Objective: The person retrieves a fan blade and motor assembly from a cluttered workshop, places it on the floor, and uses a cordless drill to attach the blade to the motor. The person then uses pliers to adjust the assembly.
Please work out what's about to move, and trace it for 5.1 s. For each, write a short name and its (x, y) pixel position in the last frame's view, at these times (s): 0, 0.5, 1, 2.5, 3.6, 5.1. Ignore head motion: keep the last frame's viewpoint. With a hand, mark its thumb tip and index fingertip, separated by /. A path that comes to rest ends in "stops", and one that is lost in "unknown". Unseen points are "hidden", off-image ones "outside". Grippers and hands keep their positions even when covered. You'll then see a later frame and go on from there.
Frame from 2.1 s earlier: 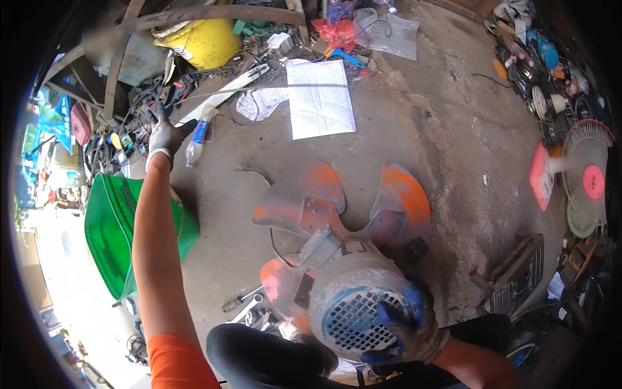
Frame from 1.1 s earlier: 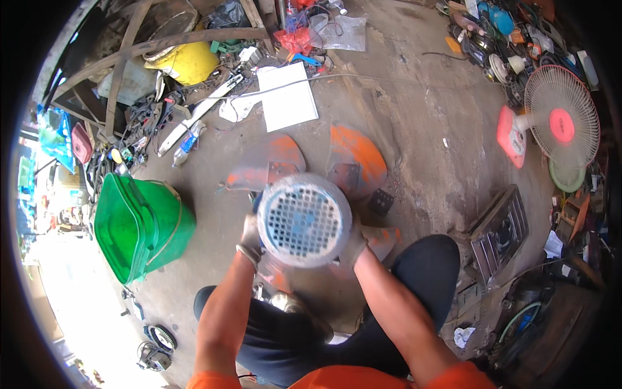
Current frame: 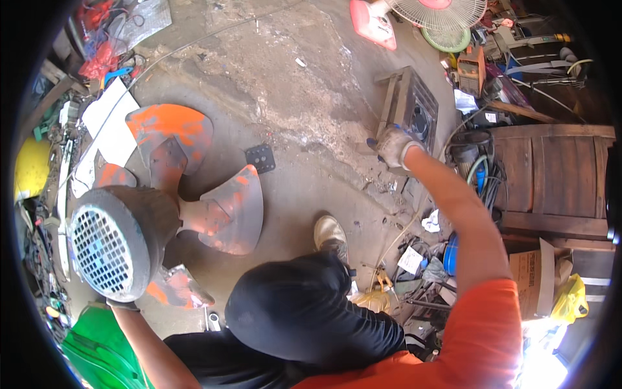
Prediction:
boxy metal casing stool: (410, 109) (394, 218) (385, 262) hidden hidden hidden
teal cordless impact drill: hidden hidden hidden (296, 367) (247, 370) (250, 317)
left hand: (102, 251)/(104, 236) (105, 239)/(107, 225) (107, 242)/(109, 229) (307, 354)/(302, 352) (270, 387)/outside (261, 333)/(247, 333)
right hand: (382, 157)/(372, 141) (384, 168)/(390, 158) (347, 226)/(353, 217) (327, 65)/(323, 63) (262, 343)/(216, 334) (252, 313)/(243, 311)

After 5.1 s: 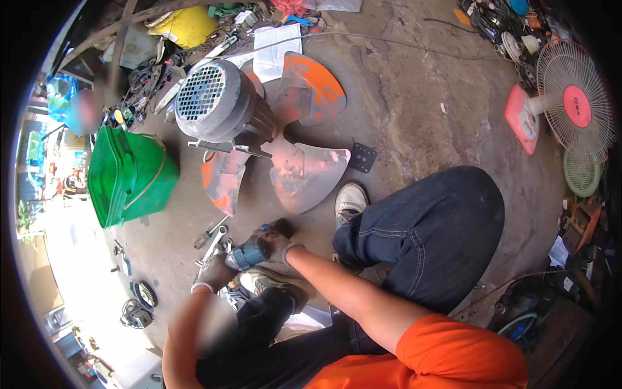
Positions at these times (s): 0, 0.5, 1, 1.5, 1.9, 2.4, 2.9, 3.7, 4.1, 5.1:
teal cordless impact drill: (251, 253) (254, 252) (257, 251) (231, 211) (249, 206) (280, 183) (285, 192) (286, 191) (287, 189) (270, 201)
short dark socket bit: hidden hidden hidden (168, 225) (143, 226) (272, 293) (267, 284) (267, 284) hidden hidden
left hand: (243, 267)/(235, 258) (245, 266)/(237, 255) (243, 265)/(235, 254) (145, 246)/(146, 205) (133, 244)/(136, 233) (266, 293)/(269, 296) (250, 290)/(238, 290) (252, 289)/(249, 288) (259, 290)/(253, 291) (227, 295)/(225, 295)
right hand: (256, 254)/(252, 247) (261, 251)/(255, 246) (260, 249)/(256, 242) (229, 248)/(216, 225) (249, 238)/(241, 207) (282, 194)/(278, 189) (282, 204)/(280, 199) (281, 207)/(275, 200) (285, 206)/(281, 199) (266, 217)/(264, 207)

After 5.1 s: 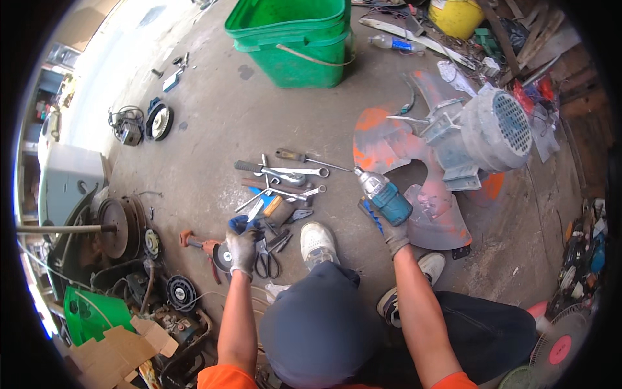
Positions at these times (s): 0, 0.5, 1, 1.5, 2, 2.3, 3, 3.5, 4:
teal cordless impact drill: (385, 198) (433, 219) (460, 227) (442, 230) (447, 222) (450, 221) (452, 222) (459, 225) (452, 224)
steel driver bit: (239, 226) (425, 143) (463, 179) hidden hidden hidden (462, 169) (468, 170) (462, 168)
left hand: (254, 223)/(251, 220) (432, 160)/(431, 152) (462, 191)/(468, 173) (472, 192)/(467, 189) (472, 176)/(466, 178) (461, 184)/(463, 176) (472, 177)/(454, 174) (464, 175)/(450, 169) (467, 179)/(452, 173)
right hand: (369, 206)/(372, 195) (412, 225)/(426, 209) (453, 230)/(457, 213) (431, 224)/(429, 213) (435, 215)/(433, 205) (435, 219)/(443, 210) (441, 220)/(444, 208) (449, 222)/(449, 211) (453, 230)/(447, 211)

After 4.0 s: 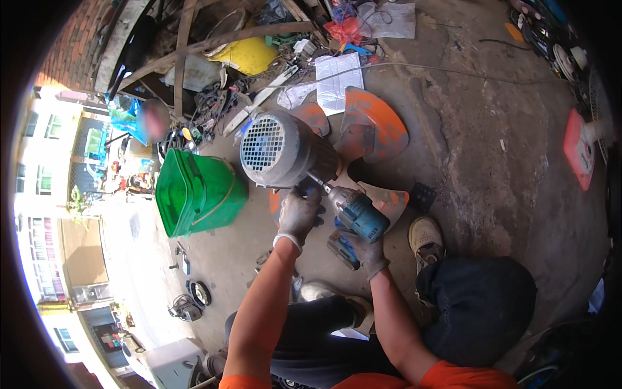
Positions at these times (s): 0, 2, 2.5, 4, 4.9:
teal cordless impact drill: (358, 215) (369, 237) (368, 238) (353, 217) (358, 211)
left hand: (319, 188)/(317, 189) (304, 302)/(304, 300) (302, 308)/(300, 308) (301, 207)/(300, 190) (325, 193)/(324, 182)
right hand: (359, 220)/(346, 211) (362, 254)/(364, 238) (366, 254)/(368, 237) (337, 239)/(341, 213) (345, 224)/(339, 218)

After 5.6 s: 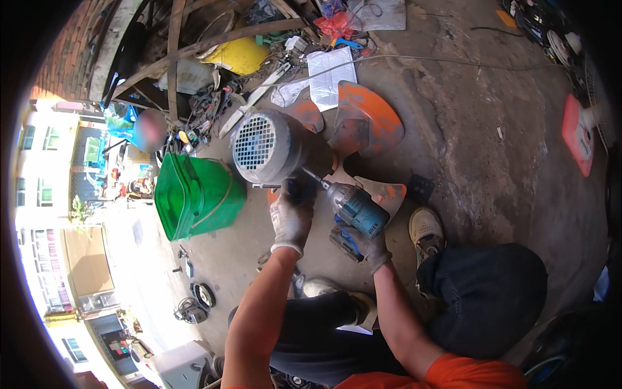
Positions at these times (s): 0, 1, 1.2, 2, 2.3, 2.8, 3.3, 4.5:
teal cordless impact drill: (357, 210) (359, 212) (358, 212) (360, 210) (356, 213) (362, 211) (360, 220) (359, 233)
long steel socket bit: (313, 176) (317, 177) (315, 177) (317, 176) (314, 176) (319, 177) (325, 194) (309, 230)
left hand: (310, 191)/(304, 181) (315, 191)/(315, 190) (313, 190)/(315, 190) (316, 192)/(315, 187) (315, 192)/(315, 189) (315, 187)/(319, 188) (316, 194)/(314, 171) (292, 227)/(295, 219)
right hand: (344, 223)/(345, 210) (359, 208)/(349, 209) (357, 211)/(347, 213) (351, 218)/(344, 209) (363, 214)/(350, 211) (346, 222)/(347, 211) (345, 231)/(346, 213) (346, 250)/(346, 230)

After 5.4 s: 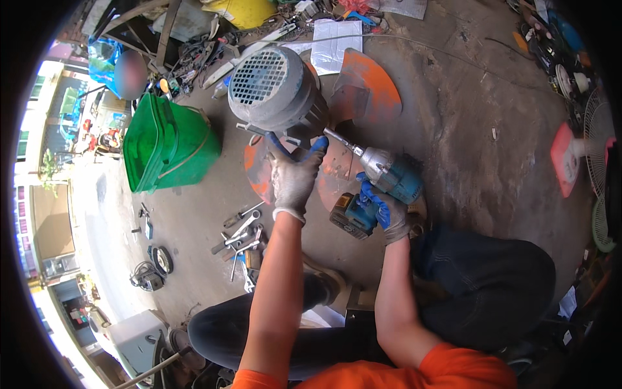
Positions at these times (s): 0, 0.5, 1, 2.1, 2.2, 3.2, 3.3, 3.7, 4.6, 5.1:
grey motor with orange fan blades: (296, 109) (287, 107) (301, 103) (302, 104) (306, 103) (306, 103) (307, 104) (313, 101) (302, 106) (306, 105)
teal cordless impact drill: (389, 177) (384, 174) (361, 174) (354, 183) (355, 184) (350, 181) (350, 180) (371, 177) (364, 166) (353, 170)
long steel socket bit: (339, 139) (333, 131) (315, 133) (307, 138) (309, 139) (311, 142) (311, 143) (323, 152) (322, 126) (310, 128)
left hand: (311, 147)/(273, 135) (238, 142)/(231, 130) (280, 75)/(253, 52) (282, 69)/(287, 56) (283, 70)/(290, 56) (302, 123)/(315, 111) (302, 123)/(312, 115) (310, 130)/(313, 125) (284, 55)/(285, 54) (298, 68)/(298, 64)
right hand: (371, 187)/(368, 176) (364, 183)/(363, 170) (343, 186)/(347, 171) (353, 196)/(340, 179) (339, 201)/(336, 183) (330, 188)/(332, 178) (331, 187)/(330, 179) (356, 192)/(348, 174) (349, 179)/(350, 165) (337, 183)/(338, 164)

